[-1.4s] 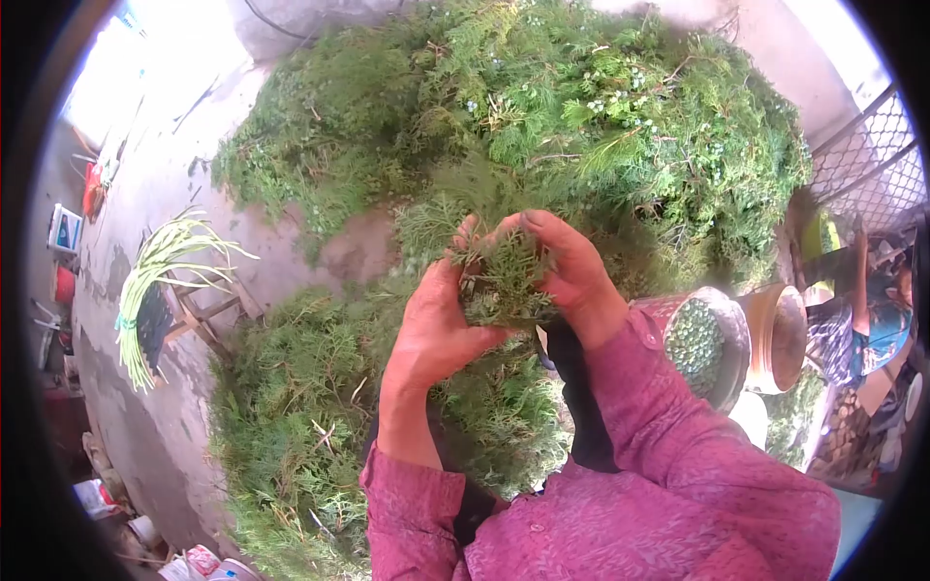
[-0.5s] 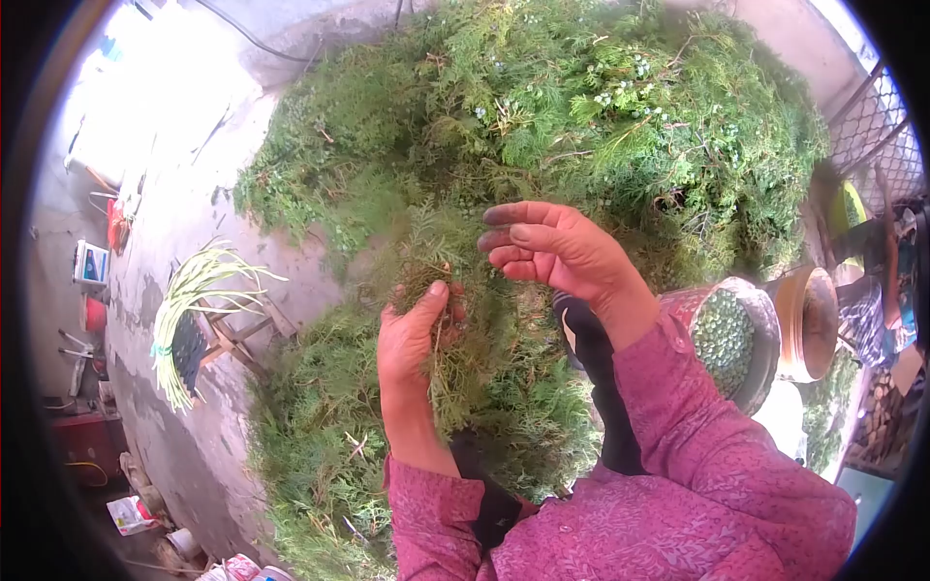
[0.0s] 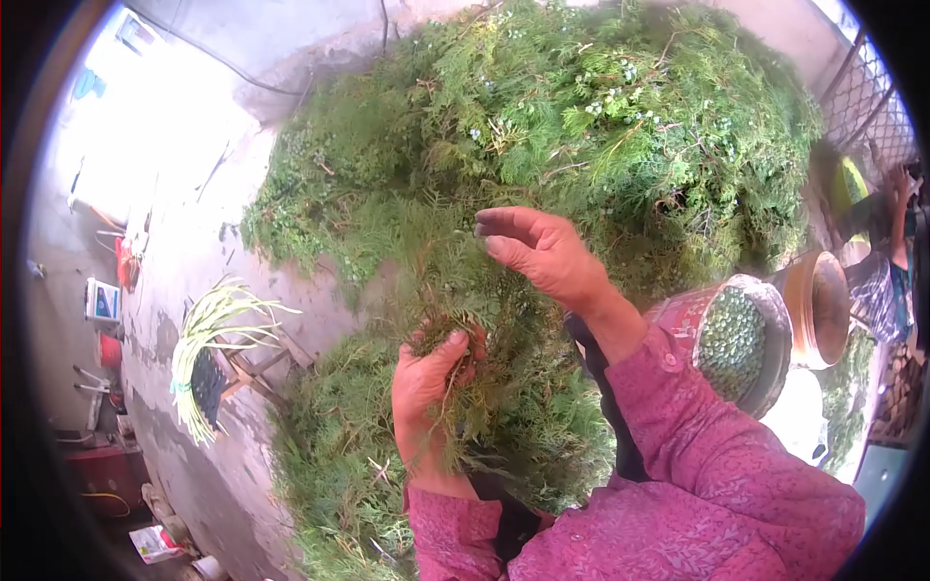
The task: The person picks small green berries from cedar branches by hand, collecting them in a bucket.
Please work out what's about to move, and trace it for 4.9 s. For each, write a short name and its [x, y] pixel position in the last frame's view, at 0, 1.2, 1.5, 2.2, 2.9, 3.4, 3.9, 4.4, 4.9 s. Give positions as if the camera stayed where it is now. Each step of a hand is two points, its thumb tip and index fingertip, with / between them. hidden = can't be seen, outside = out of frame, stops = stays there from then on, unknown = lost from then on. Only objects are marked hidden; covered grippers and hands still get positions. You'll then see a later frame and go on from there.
cedar branch: [443, 298] [372, 321] [354, 326] [376, 310] [403, 343] [425, 331] [444, 313] [428, 327] [406, 335]
left hand: [464, 330]/[464, 322] [324, 347]/[336, 322] [366, 348]/[376, 339] [385, 334]/[389, 320] [353, 336]/[379, 306] [362, 340]/[370, 316] [485, 371]/[445, 299] [462, 337]/[451, 315] [339, 339]/[354, 323]
right hand: [489, 243]/[481, 222] [470, 278]/[471, 270] [442, 314]/[441, 303] [445, 368]/[424, 320] [445, 365]/[429, 332] [456, 354]/[451, 318] [463, 339]/[444, 312] [436, 319]/[428, 290] [452, 289]/[429, 271]

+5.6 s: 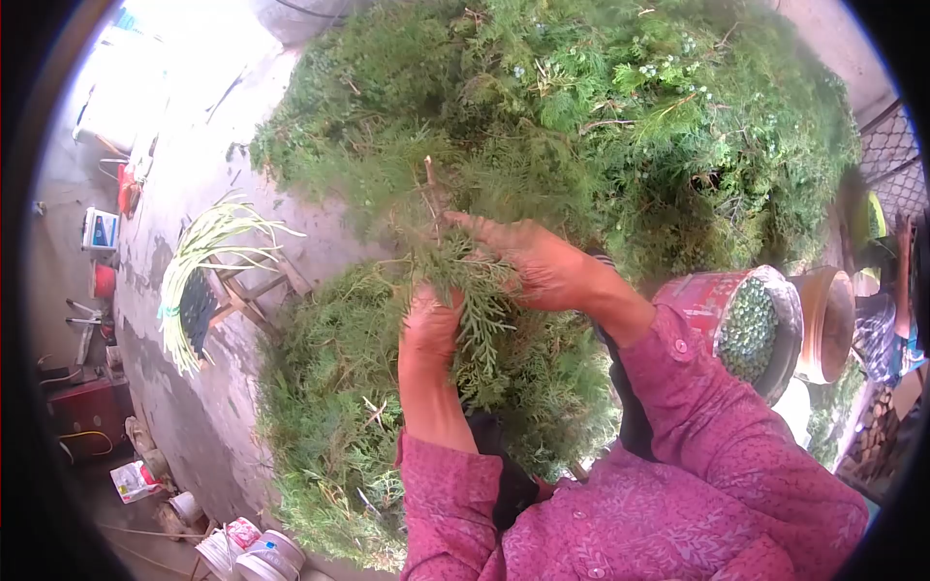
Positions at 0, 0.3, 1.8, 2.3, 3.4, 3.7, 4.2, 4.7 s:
cedar branch: [450, 250] [449, 267] [423, 255] [436, 256] [431, 248] [423, 248] [434, 244] [425, 262]
handful of green berries: hidden hidden hidden hidden hidden [509, 268] [500, 303] [492, 336]
left hand: [450, 253]/[448, 235] [386, 243]/[409, 237] [343, 281]/[367, 263] [356, 275]/[382, 249] [353, 263]/[384, 242] [346, 260]/[375, 234] [371, 250]/[399, 226] [342, 269]/[375, 250]
right hand: [483, 274]/[451, 212] [492, 224]/[487, 201] [440, 316]/[434, 306] [428, 322]/[420, 305] [457, 342]/[448, 346] [493, 242]/[479, 252] [441, 322]/[446, 306] [482, 324]/[467, 330]

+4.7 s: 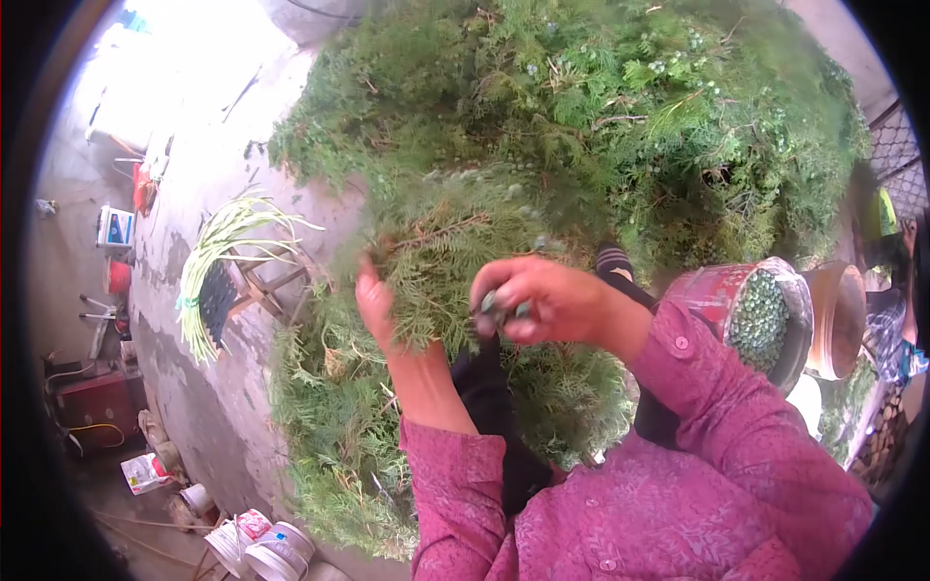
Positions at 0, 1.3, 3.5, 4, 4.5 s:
cedar branch: [443, 244] [485, 570] outside [516, 559] outside
handful of green berries: [506, 311] outside hidden hidden hidden
left hand: [365, 250]/[396, 233] outside outside outside/[383, 565] outside
right hand: [496, 299]/[482, 305] outside [710, 573]/[704, 559] [776, 426]/[770, 405] outside/[601, 574]

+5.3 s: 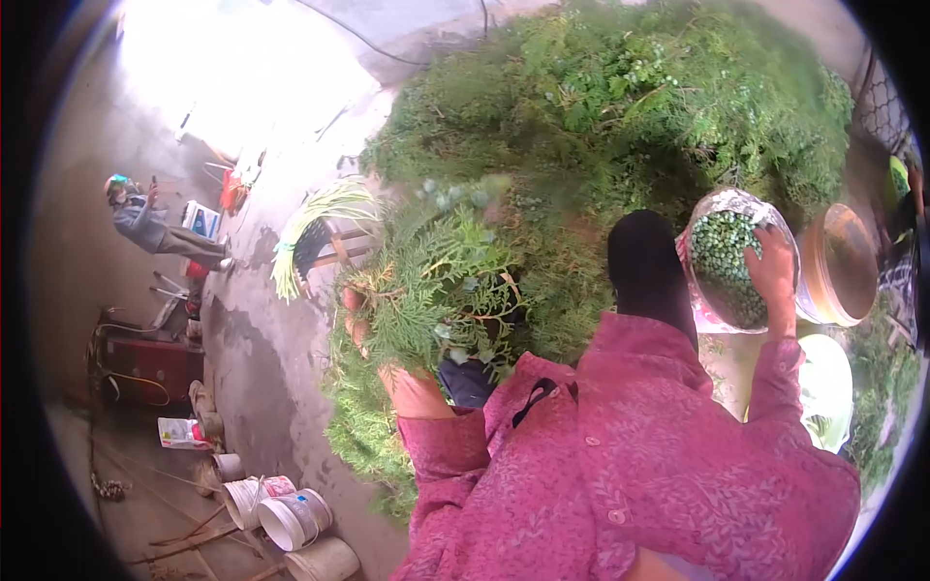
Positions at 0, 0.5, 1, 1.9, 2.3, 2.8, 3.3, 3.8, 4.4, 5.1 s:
cedar branch: [436, 276] [450, 277] [450, 278] [450, 276] [448, 276] [457, 279] [467, 292] [474, 288] [493, 273] [482, 267]
left hand: [348, 293]/[361, 256] [365, 285]/[390, 266] [365, 286]/[388, 268] [361, 288]/[387, 276] [361, 288]/[390, 281] [366, 291]/[388, 280] [403, 280]/[431, 273] [376, 290]/[402, 282] [390, 270]/[416, 260] [374, 276]/[391, 266]
right hand: [752, 249]/[760, 229] [523, 311]/[516, 280] [516, 304]/[512, 283] [499, 317]/[511, 279] [498, 303]/[496, 283] [535, 285]/[523, 294] [488, 298]/[494, 273] [652, 238]/[645, 230] [584, 331]/[559, 306] [574, 331]/[566, 324]

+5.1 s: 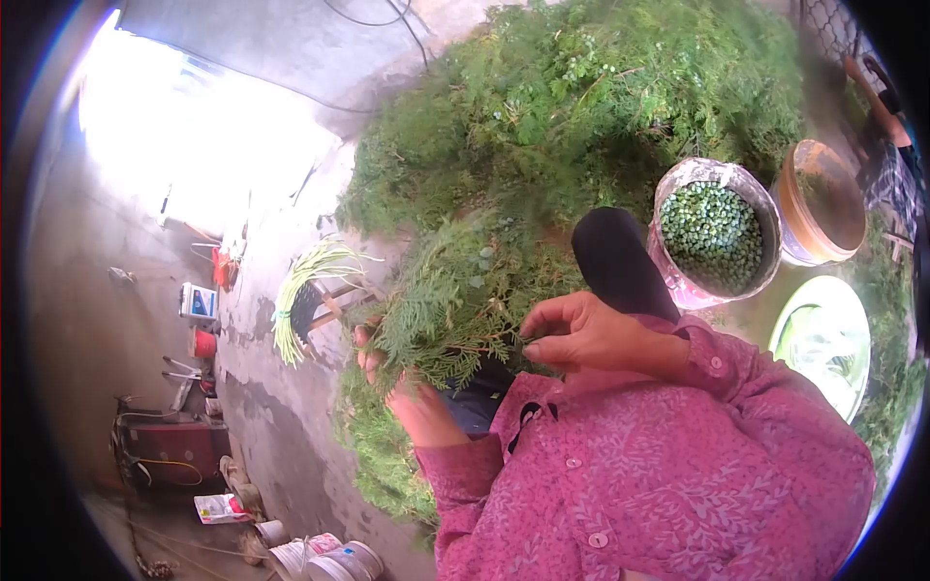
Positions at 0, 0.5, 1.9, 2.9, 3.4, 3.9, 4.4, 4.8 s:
cedar branch: [450, 302] [460, 295] [460, 326] [428, 340] [397, 351] [418, 344] [416, 360] [406, 365]
left hand: [353, 331]/[367, 319] [371, 322]/[382, 309] [368, 340]/[392, 330] [351, 354]/[368, 331] [341, 370]/[353, 341] [338, 369]/[347, 346] [343, 381]/[350, 349] [320, 379]/[334, 375]
right hand: [531, 348]/[525, 342] [549, 328]/[541, 326] [470, 255]/[463, 257] [461, 322]/[469, 322] [685, 195]/[683, 179] [521, 288]/[511, 252] [483, 366]/[454, 316] [474, 361]/[459, 333]

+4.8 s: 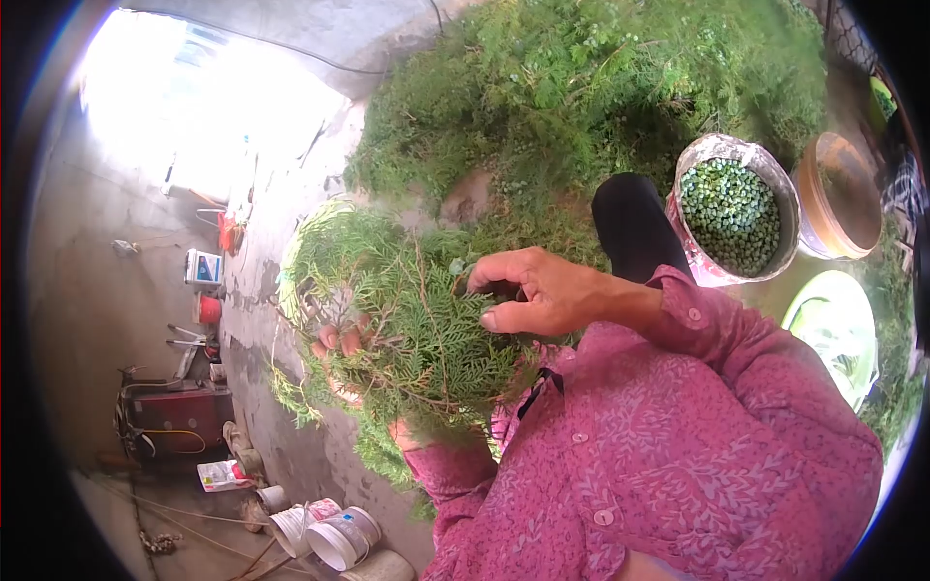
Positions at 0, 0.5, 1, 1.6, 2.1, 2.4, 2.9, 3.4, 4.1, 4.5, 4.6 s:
cedar branch: [414, 327] [417, 326] [386, 324] [416, 313] [416, 311] [398, 324] [379, 322] [389, 313] [396, 231] [420, 260] [415, 260]
left hand: [322, 342]/[337, 338] [329, 329]/[349, 319] [312, 356]/[320, 327] [335, 344]/[335, 319] [339, 337]/[344, 316] [326, 345]/[340, 330] [322, 365]/[331, 342] [372, 333]/[380, 315] [391, 293]/[371, 274] [407, 256]/[431, 241] [406, 260]/[427, 242]
right hand: [490, 325]/[474, 294] [485, 323]/[480, 305] [575, 201]/[579, 201] [666, 178]/[665, 179] [502, 283]/[486, 255] [567, 213]/[560, 203] [694, 187]/[696, 184] [461, 269]/[424, 182] [487, 274]/[495, 255] [466, 300]/[453, 281] [468, 311]/[454, 288]

